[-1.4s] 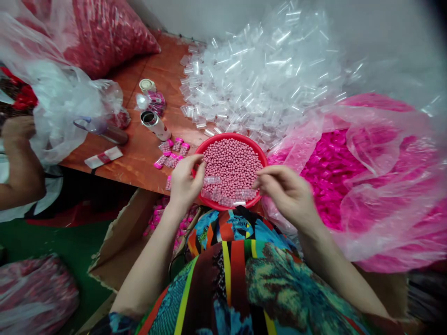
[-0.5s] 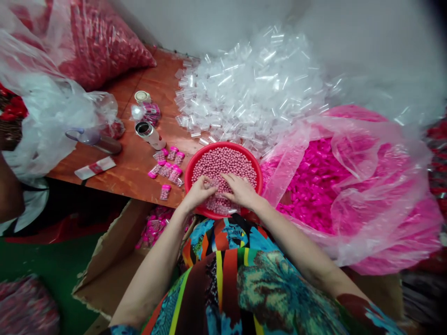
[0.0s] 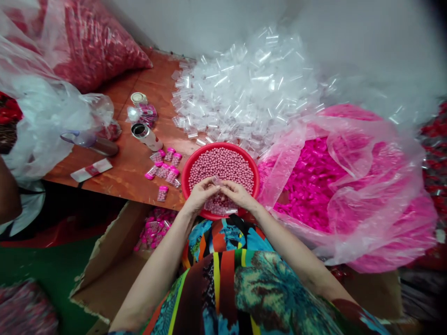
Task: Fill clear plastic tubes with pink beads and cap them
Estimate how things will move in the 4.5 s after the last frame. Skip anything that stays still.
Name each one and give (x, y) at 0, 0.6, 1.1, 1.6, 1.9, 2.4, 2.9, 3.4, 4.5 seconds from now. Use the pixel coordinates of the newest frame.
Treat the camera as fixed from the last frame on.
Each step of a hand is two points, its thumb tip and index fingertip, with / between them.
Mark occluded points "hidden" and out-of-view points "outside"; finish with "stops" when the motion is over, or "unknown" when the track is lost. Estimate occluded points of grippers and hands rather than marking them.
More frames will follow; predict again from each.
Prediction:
clear plastic tubes: (216, 183) (218, 172) (226, 176) (237, 187) (238, 187) (234, 188) (231, 187) (229, 190) (232, 197)
pink plastic caps: hidden hidden hidden hidden (288, 188) (246, 182) (245, 182) (235, 181) (232, 187)
left hand: (221, 188)/(218, 179) (218, 179)/(221, 180) (230, 178)/(227, 168) (239, 190)/(235, 181) (242, 189)/(241, 183) (236, 187)/(238, 183) (233, 186)/(235, 181) (227, 184)/(233, 183) (233, 191)/(235, 187)
right hand: (219, 189)/(214, 186) (257, 190)/(253, 186) (300, 198)/(294, 199) (280, 192)/(279, 191) (287, 190)/(285, 184) (247, 185)/(242, 176) (244, 178)/(242, 174) (239, 184)/(232, 178) (237, 189)/(233, 187)

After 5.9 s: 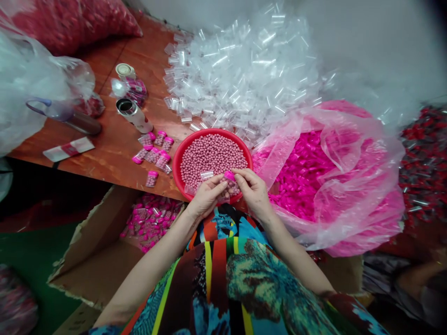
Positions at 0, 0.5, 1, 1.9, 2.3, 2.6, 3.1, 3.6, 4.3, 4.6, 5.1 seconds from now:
clear plastic tubes: (229, 185) (229, 187) (223, 187) (224, 193) (223, 191) (223, 191) (194, 181) (161, 173) stops
pink plastic caps: (229, 176) (228, 178) (223, 177) (226, 183) (223, 180) (223, 181) (194, 173) (155, 170) stops
clear plastic tubes: hidden hidden hidden hidden hidden hidden hidden hidden (195, 161) (204, 160) (216, 164)
left hand: (230, 184)/(232, 177) (230, 184)/(232, 178) (227, 181)/(226, 181) (227, 187)/(227, 185) (229, 186)/(228, 183) (228, 186)/(229, 184) (194, 175)/(193, 174) unknown
right hand: (236, 176)/(229, 172) (235, 183)/(226, 178) (228, 184)/(219, 178) (230, 185)/(230, 176) (219, 197)/(221, 174) (219, 197)/(219, 176) (206, 191)/(206, 172) (207, 180)/(203, 176) (222, 175)/(220, 165) (250, 177)/(246, 173) (280, 193)/(278, 191)

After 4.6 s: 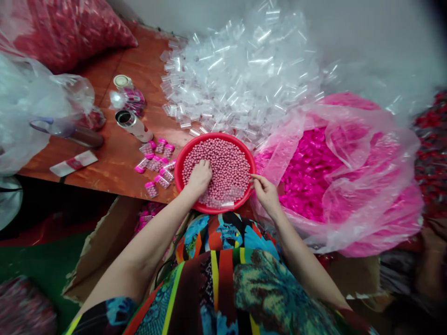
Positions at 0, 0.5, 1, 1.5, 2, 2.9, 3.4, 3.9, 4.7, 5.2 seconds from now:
clear plastic tubes: (207, 165) (218, 169) (229, 178) (234, 182) (227, 184) (218, 184) (218, 188) (224, 194) (226, 190) (220, 193)
pink plastic caps: hidden hidden hidden (254, 173) (228, 174) (216, 174) (216, 179) (227, 185) (225, 184) (219, 185)
left hand: (209, 171)/(211, 173) (223, 176)/(223, 163) (228, 173)/(231, 167) (233, 173)/(239, 175) (229, 179)/(231, 180) (222, 184)/(222, 180) (224, 186)/(223, 185) (232, 193)/(231, 195) (232, 189)/(229, 183) (222, 186)/(224, 193)
right hand: (255, 181)/(250, 176) (287, 194)/(285, 191) (274, 195)/(275, 194) (261, 178)/(258, 171) (235, 178)/(230, 171) (227, 176)/(223, 173) (223, 183)/(220, 186) (227, 172)/(219, 172) (222, 198)/(221, 180) (214, 198)/(217, 185)

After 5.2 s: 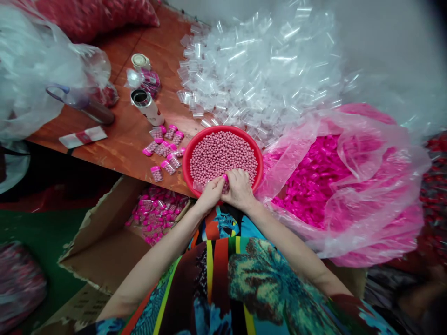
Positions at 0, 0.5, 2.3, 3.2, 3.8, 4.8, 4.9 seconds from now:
clear plastic tubes: (226, 185) (163, 157) hidden hidden hidden hidden hidden
pink plastic caps: (226, 177) (164, 152) hidden hidden hidden hidden hidden
clear plastic tubes: hidden hidden (223, 161) (234, 176) (213, 179) (219, 178) (219, 178)
pink plastic caps: hidden hidden hidden (308, 192) (241, 164) (228, 165) (227, 165)
left hand: (230, 177)/(230, 185) (166, 155)/(160, 151) (230, 167)/(226, 157) (232, 168)/(241, 169) (214, 169)/(218, 171) (217, 173)/(222, 172) (217, 173)/(222, 171)
right hand: (219, 189)/(223, 177) (196, 193)/(195, 182) unknown

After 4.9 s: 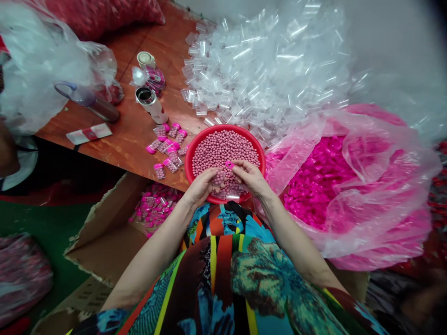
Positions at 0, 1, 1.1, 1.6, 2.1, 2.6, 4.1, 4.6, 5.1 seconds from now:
clear plastic tubes: (221, 177) (220, 181) (221, 180) (221, 187) (222, 181) (226, 180) (223, 183) (221, 186) (168, 151)
pink plastic caps: (229, 164) (224, 172) (225, 170) (223, 180) (223, 171) (226, 172) (223, 173) (221, 176) (170, 144)
left hand: (219, 172)/(224, 170) (218, 178)/(224, 176) (218, 178)/(224, 174) (222, 182)/(222, 179) (222, 180)/(225, 171) (230, 175)/(231, 173) (228, 183)/(231, 176) (226, 178)/(227, 181) (180, 156)/(181, 152)
right hand: (232, 167)/(229, 163) (225, 173)/(223, 171) (225, 172)/(222, 170) (224, 181)/(220, 179) (228, 172)/(222, 167) (231, 176)/(222, 173) (219, 188)/(222, 168) (214, 191)/(219, 176) (216, 195)/(219, 189)

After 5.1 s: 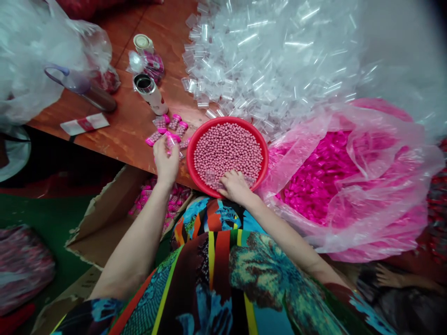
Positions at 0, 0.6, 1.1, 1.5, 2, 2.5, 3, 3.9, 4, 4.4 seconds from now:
clear plastic tubes: hidden hidden (222, 159) (234, 162) (237, 172) (240, 165) (245, 174) (232, 170) (231, 171) (234, 173)
pink plastic caps: hidden hidden hidden hidden hidden hidden (301, 185) (235, 160) (233, 161) (234, 164)
left hand: (182, 148)/(183, 145) (212, 164)/(211, 164) (226, 163)/(226, 155) (234, 169)/(232, 159) (239, 178)/(236, 168) (246, 170)/(241, 162) (247, 169)/(247, 166) (232, 166)/(234, 161) (235, 166)/(236, 163) (237, 167)/(236, 164)
right hand: (218, 189)/(221, 184) (221, 183)/(221, 177) (235, 172)/(232, 167) (245, 167)/(239, 161) (244, 170)/(241, 170) (289, 186)/(287, 187) (298, 183)/(299, 185) (240, 162)/(236, 159) (237, 163)/(233, 162) (238, 164)/(236, 165)

